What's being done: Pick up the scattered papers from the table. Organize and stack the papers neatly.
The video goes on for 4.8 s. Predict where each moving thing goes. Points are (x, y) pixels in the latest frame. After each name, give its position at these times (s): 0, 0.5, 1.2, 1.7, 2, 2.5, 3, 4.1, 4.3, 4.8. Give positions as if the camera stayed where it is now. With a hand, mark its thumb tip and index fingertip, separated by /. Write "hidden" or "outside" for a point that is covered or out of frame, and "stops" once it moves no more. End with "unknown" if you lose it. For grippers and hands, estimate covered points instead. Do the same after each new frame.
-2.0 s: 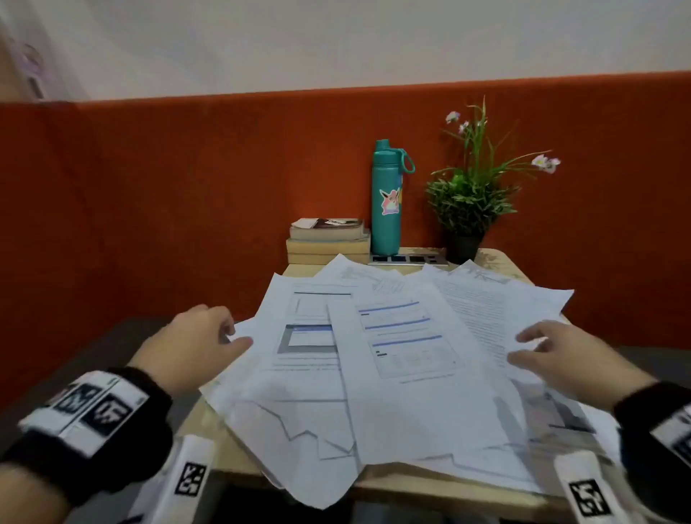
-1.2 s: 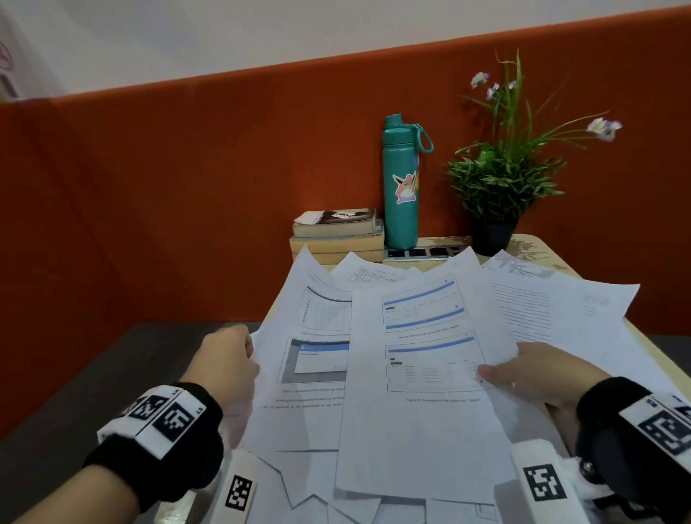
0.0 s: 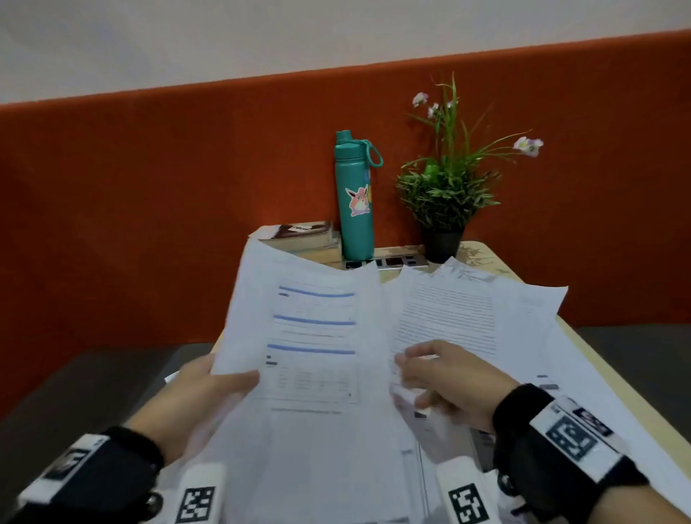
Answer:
stack of printed papers: (308, 384) (284, 387) (282, 369) (327, 355) (334, 310) (453, 365) (452, 376) (444, 379) (446, 377) (440, 364)
pages of dense text: (464, 324) (445, 338) (482, 249) (328, 357) (332, 311) hidden hidden hidden hidden hidden
sheet with checklist table: hidden hidden hidden hidden hidden (288, 361) (295, 358) (300, 377) (303, 367) (239, 249)
left hand: (256, 384)/(268, 366) (239, 394)/(249, 375) (246, 364)/(257, 338) (292, 350)/(296, 330) (259, 335)/(277, 299) (236, 369)/(208, 361) (248, 354)/(233, 345) (264, 391)/(240, 384) (256, 387)/(239, 369) (170, 286)/(187, 282)
right hand: (399, 361)/(409, 367) (475, 368)/(505, 364) (532, 280)/(519, 279) (384, 345)/(381, 344) (391, 313)/(399, 308) (489, 365)/(480, 353) (481, 376)/(476, 366) (477, 376)/(479, 373) (478, 375)/(481, 374) (487, 363)/(481, 358)

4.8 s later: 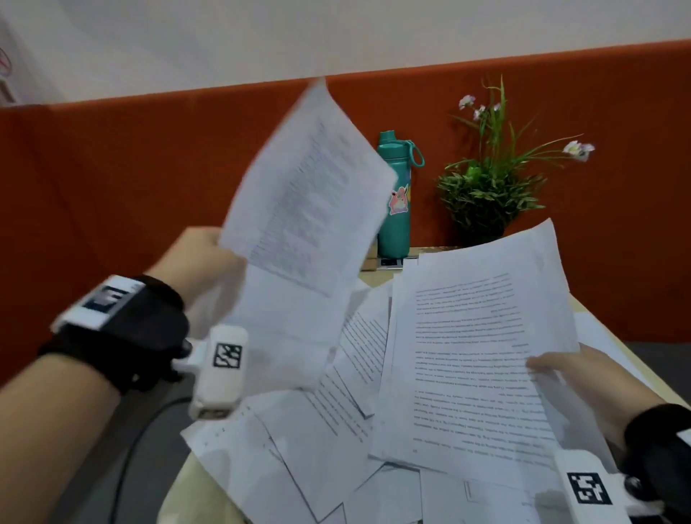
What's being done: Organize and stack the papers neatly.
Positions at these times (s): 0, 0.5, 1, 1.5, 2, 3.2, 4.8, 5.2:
stack of printed papers: (475, 362) (460, 318) (513, 356) (513, 362) (502, 362) (482, 320) (505, 366) (503, 373)
sheet with checklist table: (297, 238) (416, 291) (514, 341) (513, 348) (503, 349) hidden hidden hidden
sheet with flowchart and text: (365, 340) (365, 340) (365, 340) (370, 349) (366, 353) (424, 313) (497, 367) (496, 368)
pages with small table and text: hidden hidden hidden hidden hidden hidden (372, 329) (364, 317)
left hand: (235, 267)/(250, 265) (362, 323)/(364, 303) (353, 315)/(336, 308) (329, 324)/(320, 319) (340, 344)/(320, 330) (358, 324)/(359, 313) (352, 352)/(332, 346) (338, 343)/(322, 336)
right hand: (527, 362)/(520, 357) (507, 323)/(497, 314) (544, 374)/(543, 345) (548, 385)/(542, 364) (529, 388)/(534, 366) (507, 331)/(494, 308) (534, 373)/(531, 343) (545, 378)/(532, 344)

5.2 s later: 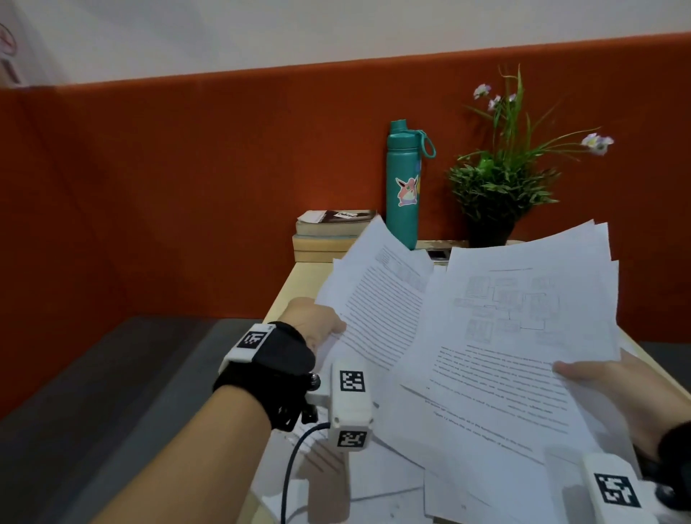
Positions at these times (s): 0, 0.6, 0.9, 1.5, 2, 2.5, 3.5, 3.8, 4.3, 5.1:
stack of printed papers: (513, 367) (510, 365) (497, 358) (492, 298) (440, 285) (398, 313) (334, 349) (331, 347) (341, 307) (364, 298)
sheet with flowchart and text: (507, 362) (504, 365) (493, 358) (486, 298) hidden hidden hidden hidden hidden hidden
pages with small table and text: (373, 308) (349, 273) (348, 282) (339, 137) (423, 280) (402, 297) hidden hidden hidden hidden
pages with gray screenshots: hidden hidden hidden hidden hidden (581, 340) (509, 408) (512, 396) (536, 193) (364, 292)
left hand: (346, 333)/(329, 326) (313, 292)/(307, 282) (313, 301)/(318, 291) (259, 183)/(268, 166) (366, 307)/(354, 292) (348, 307)/(357, 300) (291, 345)/(301, 328) (287, 341)/(297, 328) (306, 317)/(308, 303) (325, 308)/(328, 285)
right hand: (558, 374)/(541, 339) (545, 373)/(541, 343) (540, 367)/(535, 338) (523, 298)/(519, 266) (504, 276)/(487, 267) (451, 309)/(437, 293) (532, 385)/(563, 398) (555, 375)/(569, 378) (608, 188)/(606, 173) (430, 295)/(467, 285)

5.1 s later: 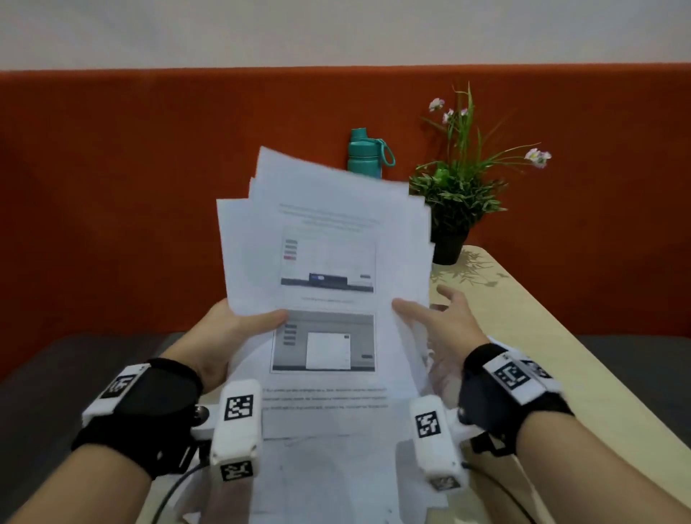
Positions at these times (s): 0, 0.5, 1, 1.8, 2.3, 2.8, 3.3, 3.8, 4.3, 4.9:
stack of printed papers: (329, 308) (466, 310) (476, 338) (484, 317) (482, 326) (498, 291) (402, 314) (404, 219) (402, 213) (407, 221)
pages with gray screenshots: (329, 303) (454, 284) (466, 318) (474, 291) (472, 305) hidden hidden hidden hidden hidden
pages with wireframe figure: (358, 490) (358, 490) (352, 405) (328, 414) (296, 322) (355, 213) (392, 303) hidden hidden hidden
left hand: (289, 321)/(292, 295) (328, 320)/(304, 337) (338, 333)/(330, 330) (300, 388)/(282, 384) (259, 300)/(247, 299) (287, 224)/(286, 211) (357, 299)/(356, 281) (359, 224)/(346, 201) (336, 179)/(319, 153) (328, 179)/(303, 148)
right hand: (394, 302)/(428, 290) (508, 309)/(496, 295) (521, 346)/(506, 331) (528, 328)/(508, 319) (517, 333)/(511, 320) (482, 309)/(475, 294) (494, 243)/(458, 254) (472, 226)/(475, 208) (470, 186)/(486, 155) (477, 173)/(511, 149)

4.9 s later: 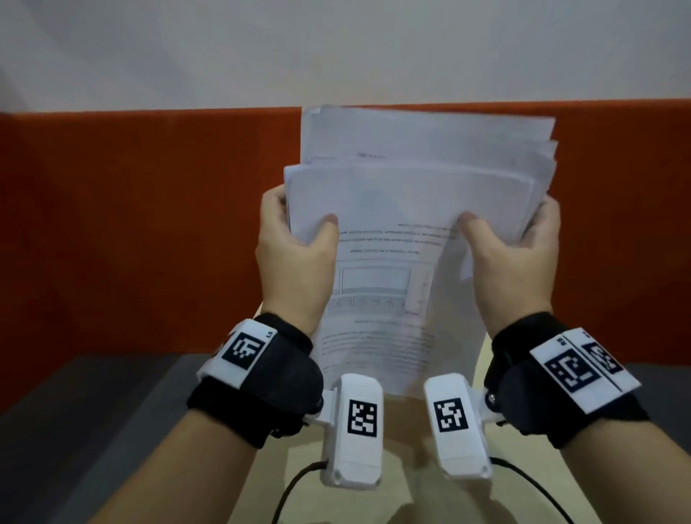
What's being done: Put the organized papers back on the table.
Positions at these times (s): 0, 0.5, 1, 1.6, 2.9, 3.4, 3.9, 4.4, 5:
stack of printed papers: (405, 254) (400, 274) (420, 282) (415, 228) (379, 319) (375, 319) (378, 276) (386, 273) (378, 289)
left hand: (333, 216)/(310, 189) (384, 179)/(345, 122) (471, 213)/(483, 109) (322, 162)/(318, 146) (291, 304)/(292, 292) (290, 299)/(291, 290) (313, 209)/(320, 205) (332, 263)/(324, 251) (323, 237)/(300, 218)
right hand: (469, 211)/(499, 190) (453, 245)/(455, 233) (448, 238)/(443, 229) (485, 245)/(521, 243) (458, 277)/(530, 214) (451, 279)/(457, 226) (409, 245)/(424, 225) (429, 290)/(433, 279) (442, 238)/(454, 232)

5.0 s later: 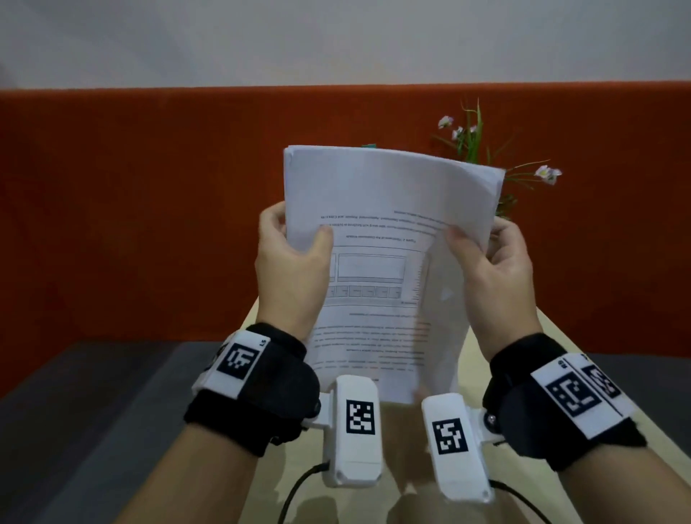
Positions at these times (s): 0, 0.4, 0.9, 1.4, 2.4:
stack of printed papers: (385, 276) (386, 262) (376, 275) (443, 318) (539, 451)
left hand: (328, 220)/(303, 199) (307, 250)/(310, 230) (299, 310)/(311, 303) (361, 348)/(360, 283) (480, 478)/(466, 437)
right hand: (455, 222)/(467, 216) (455, 222)/(456, 210) (454, 311)/(439, 299) (536, 338)/(515, 329) (562, 433)/(551, 379)

